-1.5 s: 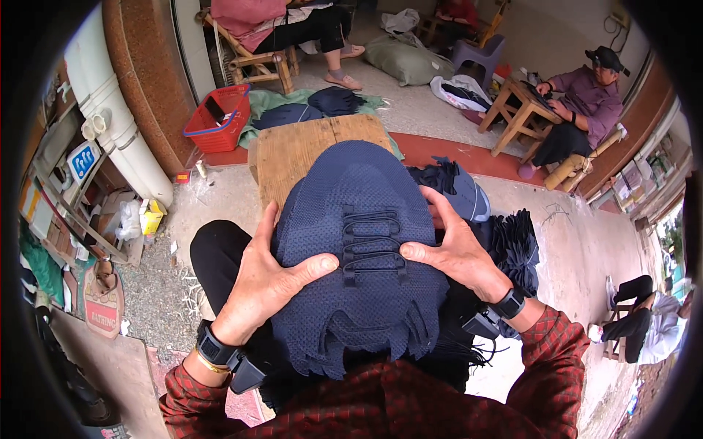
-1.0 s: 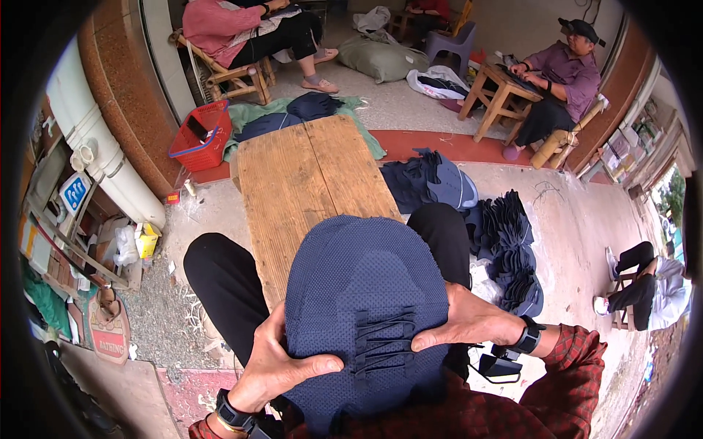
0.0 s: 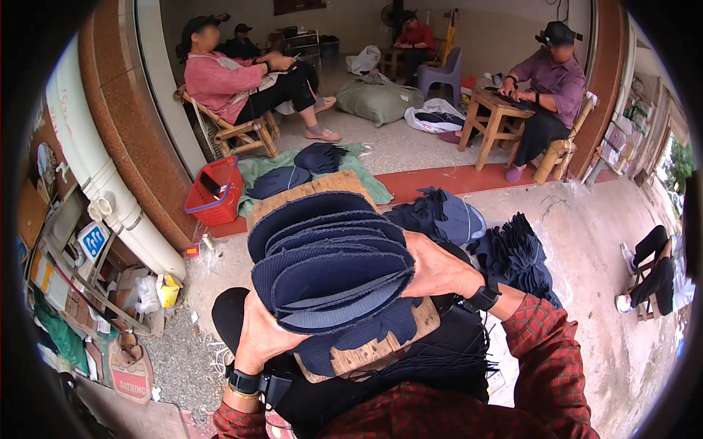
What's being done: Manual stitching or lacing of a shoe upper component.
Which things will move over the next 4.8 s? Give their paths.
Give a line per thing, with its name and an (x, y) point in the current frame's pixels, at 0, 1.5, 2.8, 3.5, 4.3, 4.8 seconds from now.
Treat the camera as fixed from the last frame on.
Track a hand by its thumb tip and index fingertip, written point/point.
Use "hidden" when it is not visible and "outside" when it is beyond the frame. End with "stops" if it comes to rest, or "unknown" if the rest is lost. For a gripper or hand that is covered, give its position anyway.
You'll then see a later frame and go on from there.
stack of navy mesh shoe uppers: (332, 274) (357, 288) (323, 309) (323, 280) (323, 252) (316, 242)
left hand: (328, 328)/(293, 268) (331, 240)/(324, 213) (267, 263)/(264, 236) (267, 216)/(266, 195) (290, 259)/(280, 224) (278, 248)/(258, 213)
right hand: (380, 303)/(364, 233) (393, 262)/(395, 247) (362, 281)/(375, 268) (352, 279)/(367, 263) (343, 232)/(340, 212) (349, 232)/(336, 205)

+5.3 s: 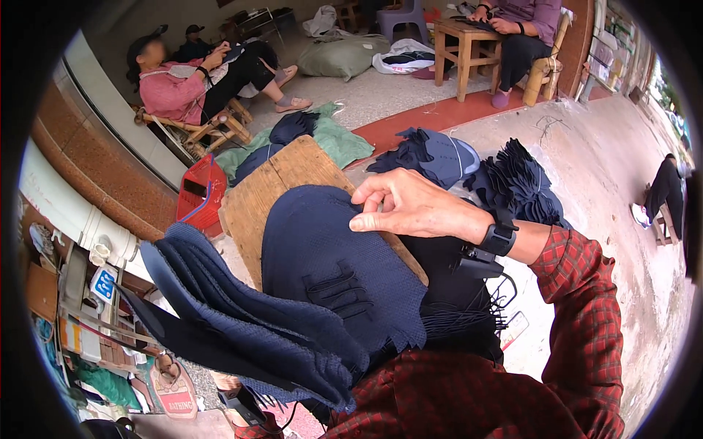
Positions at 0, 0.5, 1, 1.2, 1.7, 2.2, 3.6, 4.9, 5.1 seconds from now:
stack of navy mesh shoe uppers: (280, 318) (306, 310) (300, 311) (295, 311) (300, 307) (291, 324) (311, 326) (314, 296) (310, 295)
right hand: (353, 228)/(360, 202) (350, 247)/(346, 208) (329, 235)/(358, 220) (327, 219)/(352, 215) (299, 240)/(296, 239) (279, 265)/(275, 255) (319, 243)/(337, 210) (328, 245)/(316, 236) (318, 302)/(322, 240)

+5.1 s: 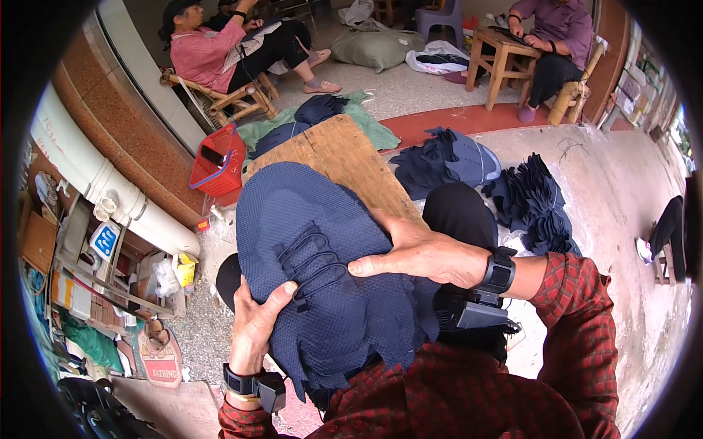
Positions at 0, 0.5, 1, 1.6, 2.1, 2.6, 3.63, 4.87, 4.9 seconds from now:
stack of navy mesh shoe uppers: (324, 274) (333, 336) (246, 174) (300, 171) (342, 217) (351, 223) (346, 219) stops
smaller stack of navy shoe uppers: hidden hidden hidden hidden hidden hidden (452, 235) (506, 170) (514, 162)
left hand: (290, 284)/(272, 262) (283, 382)/(289, 348) (231, 289)/(215, 248) (254, 218)/(251, 193) (285, 206)/(284, 195) (287, 198)/(282, 172) (120, 225)/(119, 203) (182, 264)/(179, 242) (173, 267)/(170, 243)
right hand: (350, 275)/(351, 218) (378, 369)/(356, 303) (355, 203)/(321, 71) (351, 190)/(339, 133) (391, 165)/(391, 178) (444, 209)/(426, 199) (471, 239)/(481, 245) (528, 179)/(531, 160) (539, 167)/(542, 145)

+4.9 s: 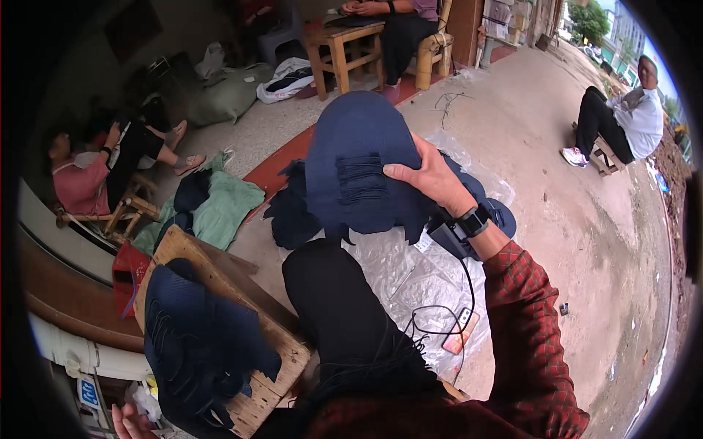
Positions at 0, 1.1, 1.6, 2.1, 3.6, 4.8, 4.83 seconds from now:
smaller stack of navy shoe uppers: (362, 170) (164, 304) (195, 310) (198, 310) (209, 313) stops
left hand: (125, 420)/(115, 402) (111, 345)/(119, 325) (145, 339)/(149, 322) (159, 355)/(164, 334) unknown
right hand: (384, 169)/(384, 136) (128, 276)/(141, 251) (159, 284)/(185, 250) (152, 303)/(179, 245) (420, 236)/(421, 235) (424, 239)/(422, 242) (422, 243)/(420, 245)

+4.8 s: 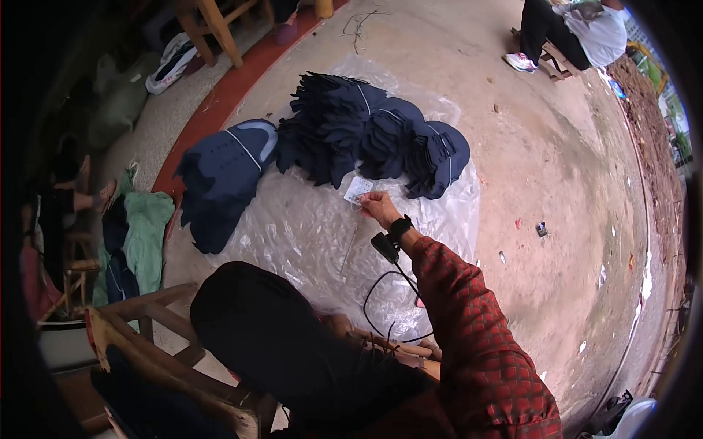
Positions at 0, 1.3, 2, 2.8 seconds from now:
white rubber band: (360, 201) hidden hidden (119, 366)

